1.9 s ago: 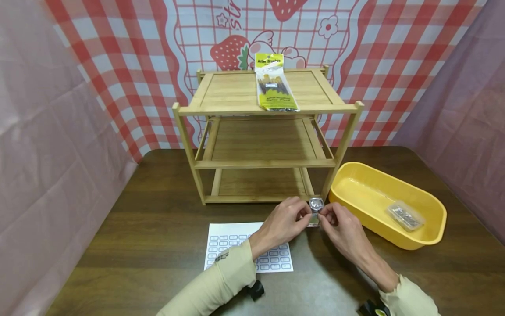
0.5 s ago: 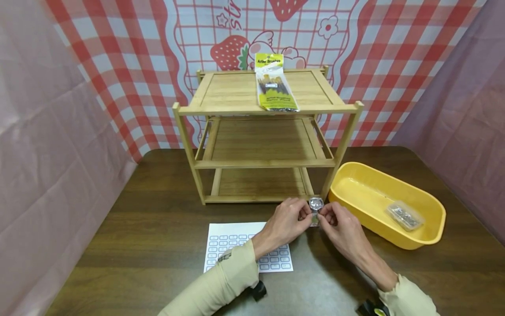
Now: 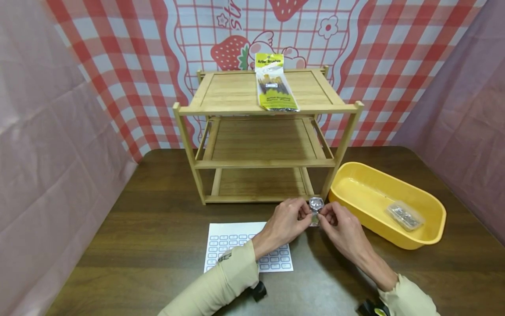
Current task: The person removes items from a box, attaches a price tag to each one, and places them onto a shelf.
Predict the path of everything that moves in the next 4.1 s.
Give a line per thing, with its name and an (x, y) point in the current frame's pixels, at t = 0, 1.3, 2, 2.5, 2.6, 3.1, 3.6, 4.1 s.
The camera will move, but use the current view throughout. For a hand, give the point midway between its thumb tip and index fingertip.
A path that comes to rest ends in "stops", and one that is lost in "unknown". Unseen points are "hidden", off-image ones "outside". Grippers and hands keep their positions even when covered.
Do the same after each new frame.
small white price sticker with blue border: (315, 212) (315, 213) (315, 212) (315, 213) (316, 213) (316, 211) (313, 206) (309, 198)
glass perfume bottle: (314, 213) (314, 213) (314, 213) (315, 213) (315, 213) (315, 212) (312, 208) (307, 201)
left hand: (313, 214) (310, 210) (313, 212) (313, 213) (313, 213) (314, 210) (304, 204) (276, 188)
right hand: (326, 215) (329, 213) (320, 212) (320, 214) (320, 215) (322, 214) (320, 208) (315, 202)

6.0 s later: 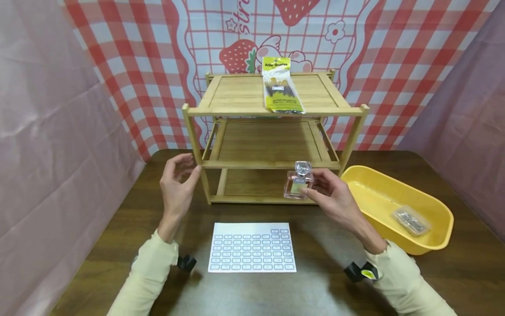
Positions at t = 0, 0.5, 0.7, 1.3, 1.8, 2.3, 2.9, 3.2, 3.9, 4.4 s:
small white price sticker with blue border: (300, 180) (299, 179) (298, 178) (295, 166) (289, 157) (286, 152) (280, 145) (278, 144) (275, 142) (274, 140)
glass perfume bottle: (299, 183) (298, 180) (298, 180) (294, 168) (288, 160) (286, 155) (280, 149) (278, 147) (275, 144) (274, 143)
right hand: (308, 183) (307, 182) (306, 181) (303, 170) (298, 162) (295, 156) (290, 149) (287, 147) (283, 145) (282, 144)

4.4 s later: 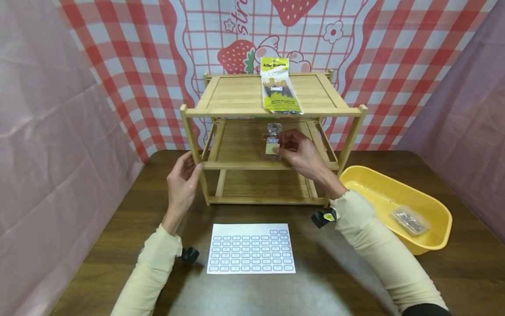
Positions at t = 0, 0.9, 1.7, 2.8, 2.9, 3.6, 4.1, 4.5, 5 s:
left hand: (205, 158) (205, 158) (205, 158) (202, 163) (200, 165) (217, 178) (243, 190) (256, 192) (272, 192)
right hand: (281, 145) (278, 143) (283, 143) (314, 169) (318, 172) (332, 184) (345, 188) (356, 190) (373, 193)

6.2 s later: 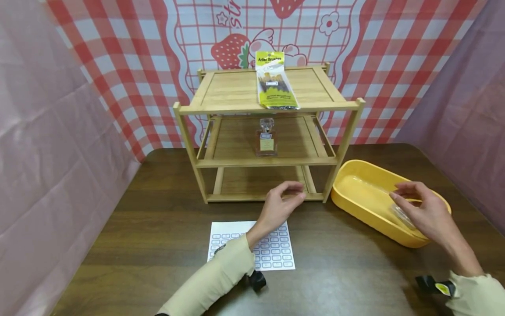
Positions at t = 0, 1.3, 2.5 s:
left hand: (308, 190) (332, 195) (341, 194)
right hand: (397, 192) (406, 197) (411, 199)

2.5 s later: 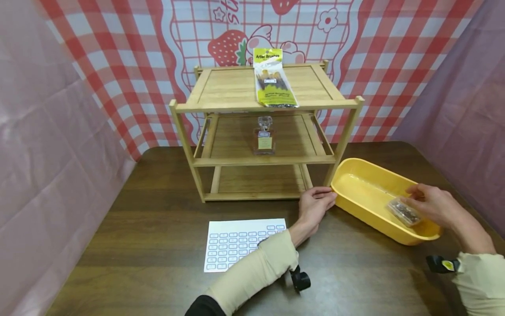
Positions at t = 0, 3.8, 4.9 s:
clear plastic box of small metal parts: (405, 212) hidden (395, 202)

